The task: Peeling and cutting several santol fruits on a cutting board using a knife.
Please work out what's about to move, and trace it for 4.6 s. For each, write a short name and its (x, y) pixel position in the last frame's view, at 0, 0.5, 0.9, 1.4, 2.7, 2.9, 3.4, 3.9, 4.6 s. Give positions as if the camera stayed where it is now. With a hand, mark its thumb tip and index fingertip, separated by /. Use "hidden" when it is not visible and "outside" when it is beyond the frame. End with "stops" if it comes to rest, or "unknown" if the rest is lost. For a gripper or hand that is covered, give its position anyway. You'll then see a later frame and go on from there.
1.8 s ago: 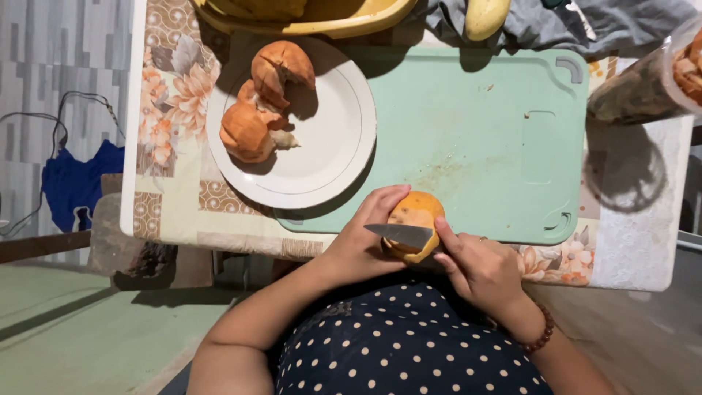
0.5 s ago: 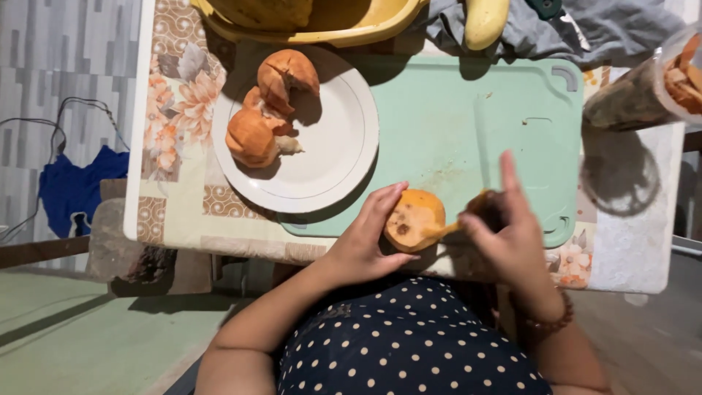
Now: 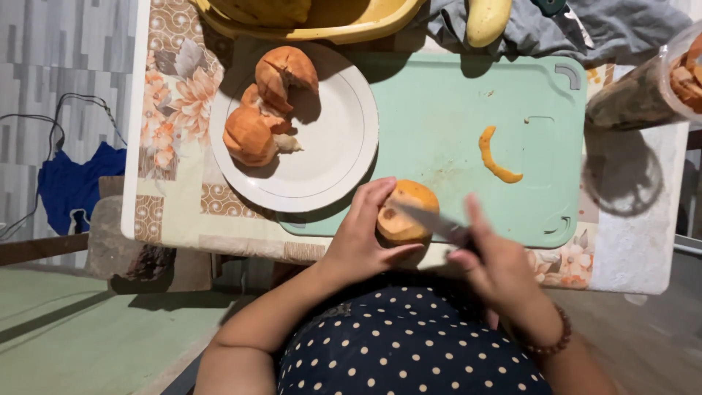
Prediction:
kitchen knife with dark handle: (432, 222) (413, 231) (412, 232) (411, 226) (435, 217) (420, 227) (410, 222) (413, 220) (409, 225)
left hand: (414, 249)/(396, 180) (417, 250)/(392, 183) (415, 254)/(395, 188) (419, 254)/(396, 189) (417, 252)/(403, 191) (416, 255)/(404, 187) (416, 250)/(395, 183) (416, 254)/(402, 187) (407, 258)/(406, 191)
right hand: (453, 256)/(473, 199) (432, 251)/(432, 205) (436, 250)/(433, 204) (435, 245)/(431, 204) (458, 239)/(468, 182) (445, 246)/(449, 189) (434, 240)/(433, 195) (437, 237)/(434, 196) (438, 239)/(428, 202)

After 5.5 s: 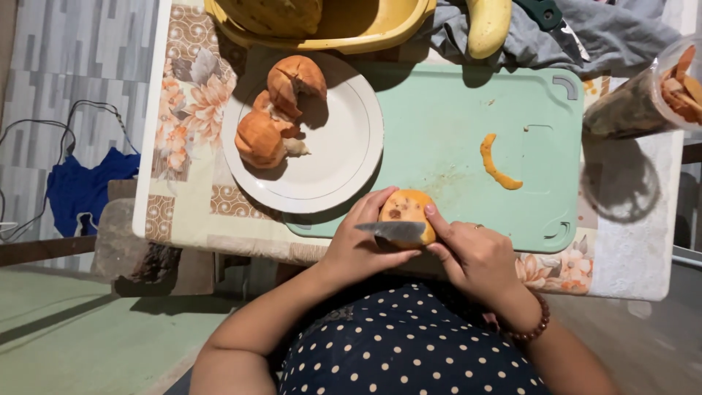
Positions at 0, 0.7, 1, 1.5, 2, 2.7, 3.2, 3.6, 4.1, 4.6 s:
kitchen knife with dark handle: (405, 230) (414, 234) (413, 234) (410, 228) (452, 175) (450, 194) (439, 217) (417, 234) (416, 233) (414, 223)
broad scrap of orange peel: hidden (438, 236) (438, 233) (434, 228) (478, 211) (480, 158) stops
small chip of orange peel: hidden hidden hidden hidden hidden (445, 214) (466, 201) stops
left hand: (413, 256)/(395, 186) (411, 256)/(399, 187) (406, 259)/(398, 189) (410, 258)/(399, 188) (410, 262)/(398, 186) (394, 260)/(388, 185) (395, 260)/(399, 192) (406, 258)/(393, 181) (411, 255)/(394, 186) (412, 254)/(394, 186)
right hand: (430, 244)/(427, 207) (442, 247)/(426, 210) (444, 247)/(430, 202) (439, 241)/(425, 199) (479, 219)/(461, 180) (462, 233)/(487, 169) (462, 247)/(471, 187) (435, 253)/(430, 208) (439, 251)/(428, 208) (435, 243)/(427, 204)

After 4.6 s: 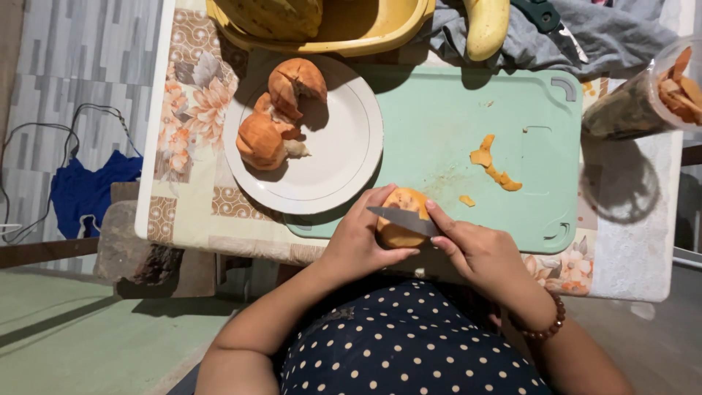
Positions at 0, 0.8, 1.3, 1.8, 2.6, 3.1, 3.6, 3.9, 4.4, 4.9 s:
kitchen knife with dark handle: (415, 222) (404, 235) (403, 245) (404, 234) (408, 233) (413, 235) (415, 238) (410, 227) (405, 241) (406, 237)
left hand: (412, 252)/(395, 185) (398, 260)/(402, 193) (411, 262)/(392, 189) (408, 257)/(400, 187) (410, 255)/(402, 189) (413, 256)/(401, 191) (408, 256)/(402, 193) (408, 258)/(407, 193) (410, 246)/(400, 182) (406, 257)/(407, 187)
right hand: (436, 242)/(428, 203) (436, 248)/(419, 212) (432, 260)/(430, 213) (436, 251)/(425, 211) (439, 249)/(428, 207) (443, 251)/(434, 200) (444, 249)/(434, 198) (442, 243)/(427, 207) (438, 253)/(433, 212) (438, 250)/(429, 212)

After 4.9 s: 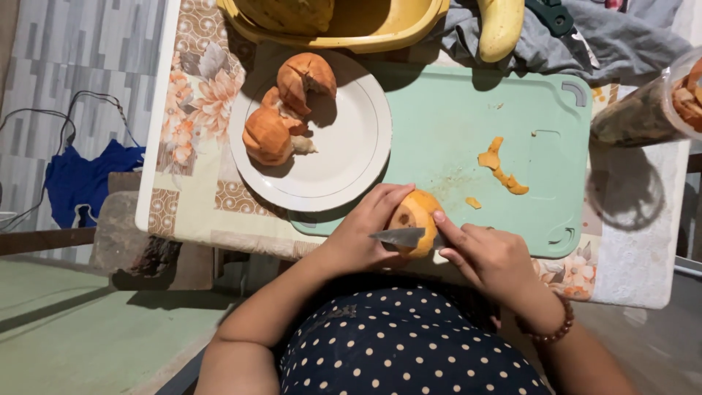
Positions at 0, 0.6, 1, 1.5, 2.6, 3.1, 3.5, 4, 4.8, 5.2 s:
round orange santol fruit: (415, 223) (419, 227) (418, 229) (419, 225) (421, 229) (423, 226) (423, 227) (425, 234) (425, 224) (425, 226)
kitchen knife with dark handle: (410, 237) (414, 239) (414, 239) (415, 248) (417, 236) (418, 246) stops
left hand: (409, 257)/(413, 187) (406, 258)/(420, 193) (405, 260)/(422, 196) (406, 255)/(415, 187) (412, 255)/(425, 192) (420, 258)/(418, 191) (422, 257)/(417, 192) (410, 268)/(425, 200) (416, 249)/(424, 187) (414, 247)/(425, 191)
right hand: (442, 251)/(434, 213) (447, 255)/(431, 219) (448, 252)/(433, 219) (446, 261)/(442, 213) (449, 251)/(435, 217) (447, 258)/(445, 213) (447, 254)/(444, 211) (457, 261)/(440, 223) (450, 254)/(439, 218) (453, 257)/(443, 215)

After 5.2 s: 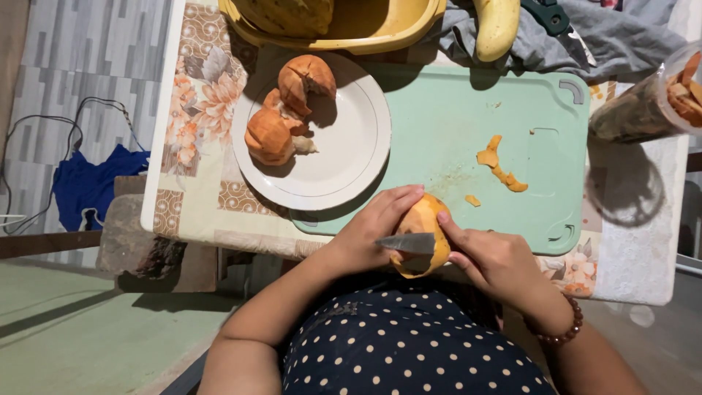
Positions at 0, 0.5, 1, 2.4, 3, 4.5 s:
kitchen knife with dark handle: (419, 242) (420, 237) (421, 232) (417, 231) (421, 232) (427, 226)
left hand: (412, 246)/(421, 191) (403, 255)/(424, 194) (406, 253)/(426, 195) (430, 253)/(418, 182) stops
right hand: (450, 256)/(439, 215) (454, 249)/(439, 214) (452, 246)/(438, 211) (447, 242)/(439, 206) (451, 247)/(442, 208) (454, 245)/(448, 205)

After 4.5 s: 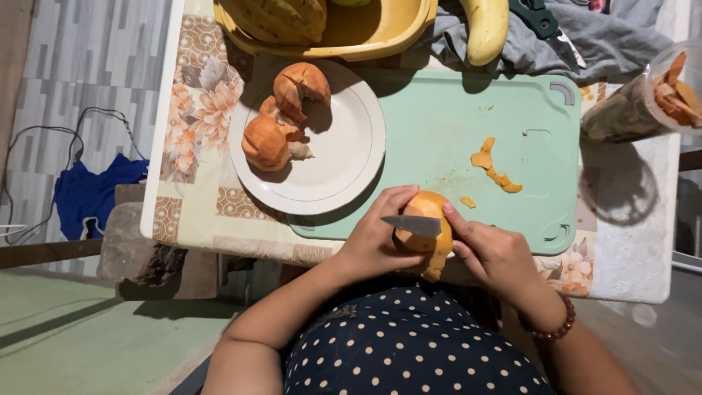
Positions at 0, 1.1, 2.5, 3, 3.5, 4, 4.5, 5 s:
kitchen knife with dark handle: (424, 226) (422, 231) (424, 251) (423, 243) (421, 244) (418, 245) (425, 232) (426, 238)
right hand: (451, 245)/(444, 205) (444, 250)/(446, 211) (457, 261)/(442, 214) (454, 257)/(438, 219) (452, 257)/(438, 221) (447, 260)/(441, 219) (453, 251)/(445, 213) (451, 257)/(448, 214)

